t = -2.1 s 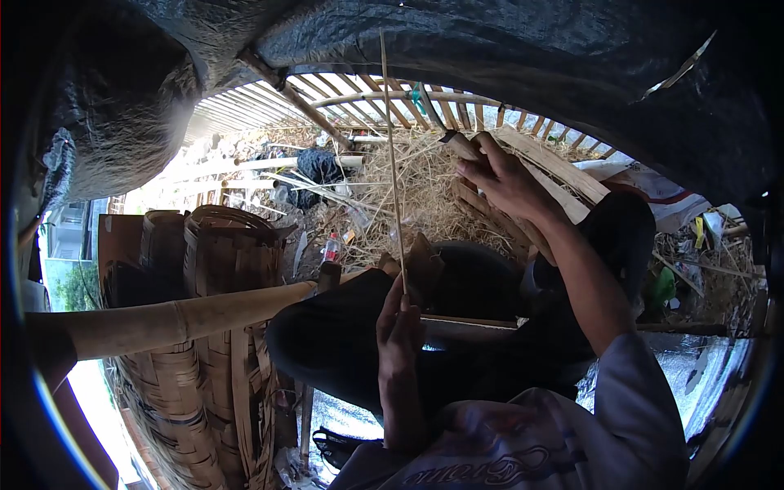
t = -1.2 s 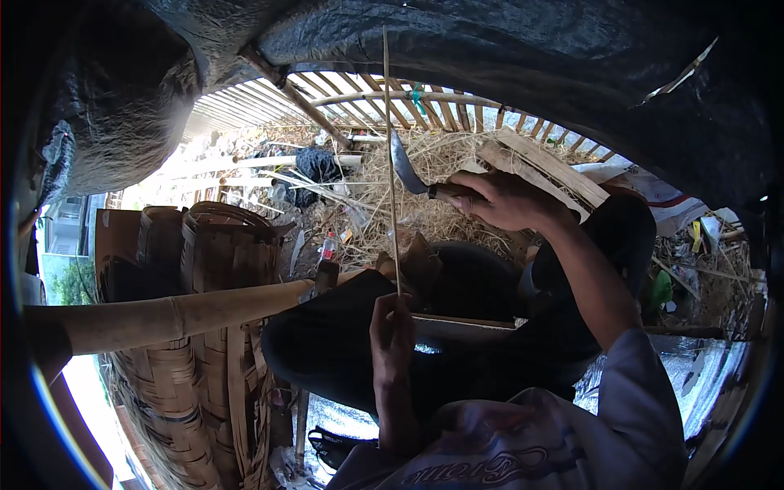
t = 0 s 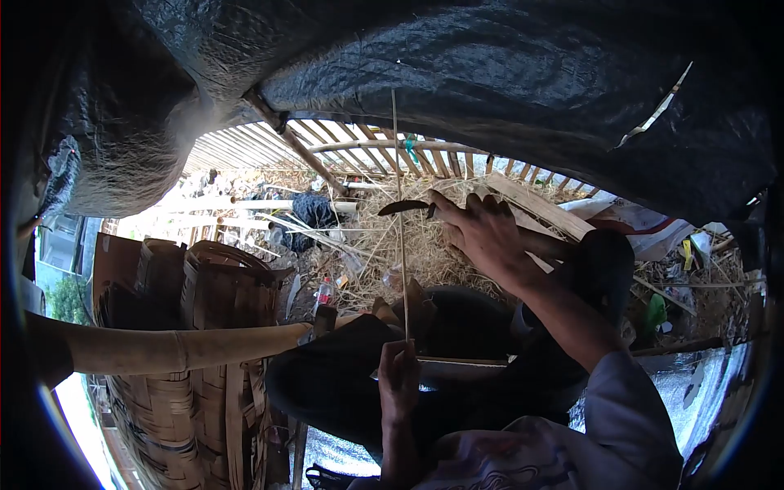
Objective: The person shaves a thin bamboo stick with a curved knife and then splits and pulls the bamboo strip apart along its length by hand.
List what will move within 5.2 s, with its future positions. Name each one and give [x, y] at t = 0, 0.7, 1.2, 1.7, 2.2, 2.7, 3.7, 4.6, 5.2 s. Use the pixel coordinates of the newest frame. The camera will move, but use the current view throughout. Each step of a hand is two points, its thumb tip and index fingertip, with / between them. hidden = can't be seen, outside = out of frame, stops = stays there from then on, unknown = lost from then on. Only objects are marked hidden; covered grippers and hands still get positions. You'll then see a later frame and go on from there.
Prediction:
thin bamboo stick: [401, 220] [406, 205] [395, 211] [400, 215] [395, 220] [397, 222] [401, 226] [390, 231] [375, 224]
curved knife with wooden handle: [439, 211] [443, 225] [441, 242] [438, 246] [438, 254] [439, 250] [430, 275] [427, 285] [408, 302]
left hand: [413, 350]/[412, 347] [408, 344]/[410, 340] [400, 339]/[402, 338] [400, 340]/[399, 339] [399, 338]/[396, 338] [396, 339]/[395, 337] [400, 335]/[401, 337] [394, 333]/[397, 328] [387, 327]/[396, 318]
right hand: [452, 225]/[437, 193] [448, 232]/[451, 222] [453, 245]/[454, 235] [453, 252]/[458, 244] [453, 256]/[458, 248] [453, 252]/[456, 244] [442, 272]/[446, 264] [435, 290]/[430, 274] [418, 310]/[419, 294]

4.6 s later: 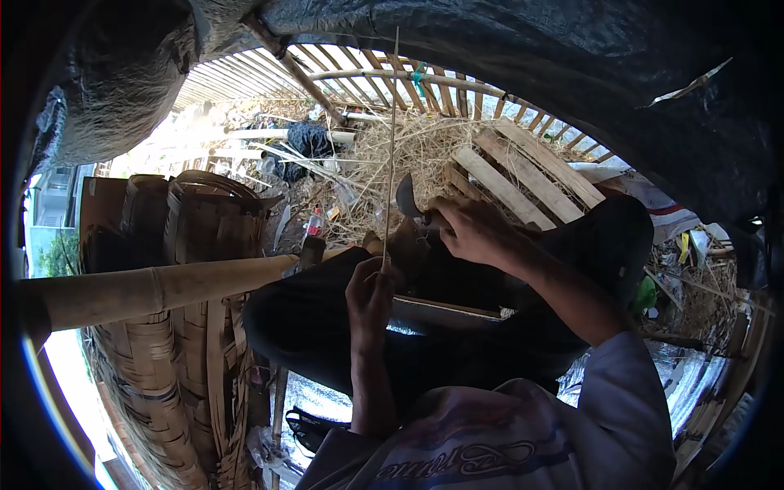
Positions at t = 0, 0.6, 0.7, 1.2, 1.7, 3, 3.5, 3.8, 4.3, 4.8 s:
thin bamboo stick: [392, 154] [376, 145] [371, 146] [360, 147] [374, 139] [368, 146] [366, 141] [379, 136] [374, 137] [342, 150]
curved knife with wooden handle: [429, 219] [405, 236] [405, 234] [406, 240] [409, 234] [418, 207] [411, 218] [412, 215] [409, 209] [413, 197]
left hand: [387, 270]/[391, 264] [380, 262]/[391, 254] [380, 261]/[390, 253] [373, 263]/[386, 267] [383, 256]/[393, 246] [381, 264]/[389, 252] [380, 256]/[387, 245] [386, 256]/[395, 247] [388, 254]/[396, 244] [366, 256]/[375, 245]
right hand: [436, 225]/[433, 207] [415, 247]/[418, 228] [414, 244]/[417, 227] [417, 251]/[420, 235] [418, 243]/[420, 224] [427, 219]/[429, 204] [420, 231]/[423, 219] [420, 227]/[425, 215] [419, 218]/[426, 210] [420, 211]/[428, 198]

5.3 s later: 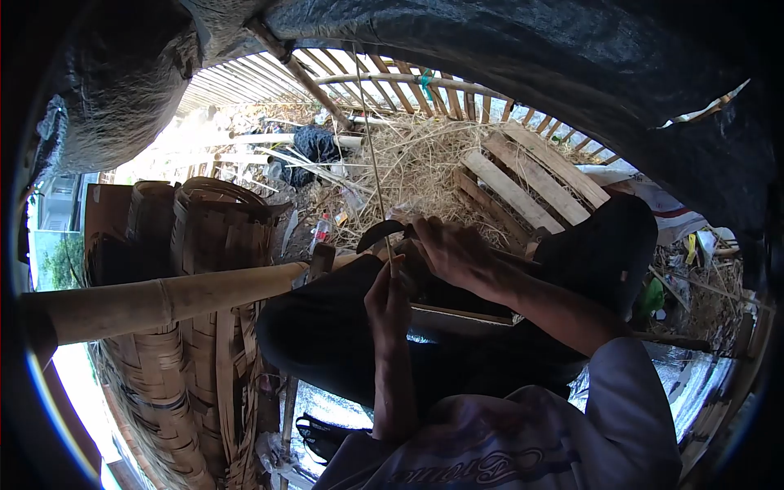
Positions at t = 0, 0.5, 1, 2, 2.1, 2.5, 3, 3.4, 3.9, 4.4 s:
thin bamboo stick: [371, 157] [376, 157] [377, 156] [390, 157] [373, 155] [398, 160] [408, 158] stops
curved knife with wooden handle: [412, 230] [418, 223] [419, 222] [464, 169] [448, 180] [437, 202] [430, 209] [429, 213] [428, 219] [427, 224]
left hand: [395, 272]/[401, 258] [400, 275]/[407, 266] [396, 266]/[403, 256] [403, 280]/[410, 272] [394, 275]/[402, 267] [410, 272]/[418, 263] [417, 271]/[424, 263] stops
right hand: [421, 243]/[423, 224] [432, 222]/[437, 213] [424, 236]/[428, 220] [468, 183]/[476, 175] [451, 195]/[457, 183] [418, 215]/[417, 203] [416, 227]/[423, 220] [418, 229]/[423, 215] [423, 232]/[431, 220] [422, 238]/[426, 221]

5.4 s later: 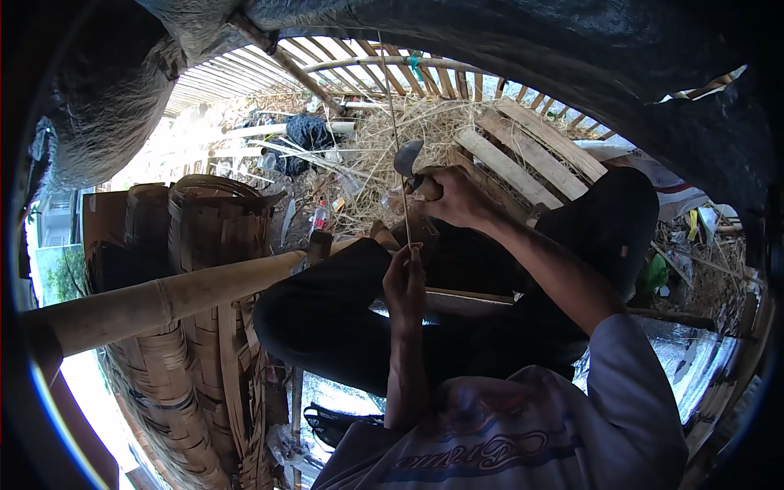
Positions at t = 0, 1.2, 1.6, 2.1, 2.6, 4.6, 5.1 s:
thin bamboo stick: [397, 142] [397, 145] [397, 139] [395, 138] [394, 147] [429, 248] [410, 207]
curved knife with wooden handle: [425, 186] [432, 179] [427, 192] [425, 198] [439, 176] [410, 193] [420, 161]
left hand: [416, 253]/[419, 244] [417, 251]/[420, 242] [417, 252]/[420, 243] [416, 251]/[420, 243] [415, 253]/[418, 246] outside [430, 350]/[425, 333]
right hand: [414, 205]/[419, 193] [427, 183]/[435, 183] [418, 205]/[435, 200] [422, 208]/[430, 204] [427, 188]/[434, 182] [400, 208]/[415, 212] [397, 171]/[426, 183]

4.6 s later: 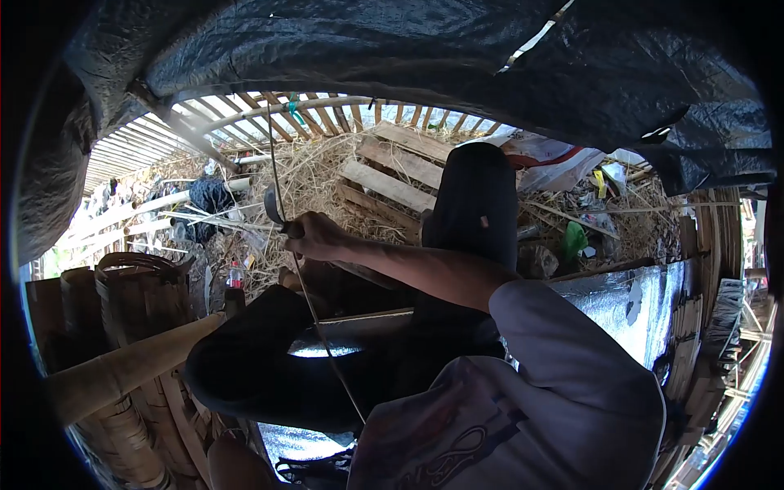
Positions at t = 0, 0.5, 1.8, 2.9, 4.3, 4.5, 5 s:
thin bamboo stick: [298, 267] [291, 240] [262, 199] [269, 203] [275, 208] [277, 209] [281, 206]
curved knife with wooden handle: [292, 229] [291, 197] [295, 218] [299, 226] [313, 254] [311, 231] [303, 220]
right hand: [285, 245]/[301, 246] [274, 211]/[300, 216] [296, 222]/[311, 212] [296, 224]/[314, 218] [308, 248]/[314, 239] [310, 232]/[324, 229] [293, 224]/[317, 220]

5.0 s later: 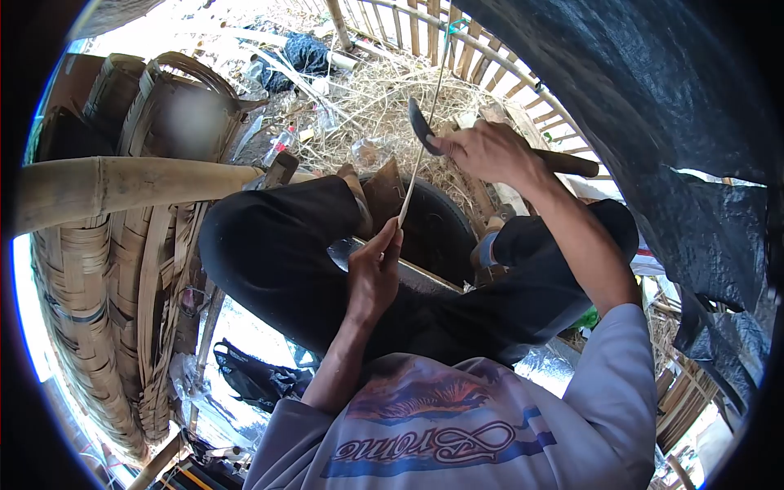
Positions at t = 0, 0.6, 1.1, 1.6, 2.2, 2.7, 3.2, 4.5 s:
curved knife with wooden handle: [441, 147] [427, 163] [421, 171] [420, 174] [417, 186] [438, 162] [428, 174] [416, 204]
right hand: [434, 145]/[450, 156] [431, 158]/[449, 170] [423, 176]/[448, 180] [420, 177]/[437, 176] [418, 180]/[434, 185] [431, 165]/[455, 174] [432, 174]/[450, 179] [421, 190]/[438, 194]

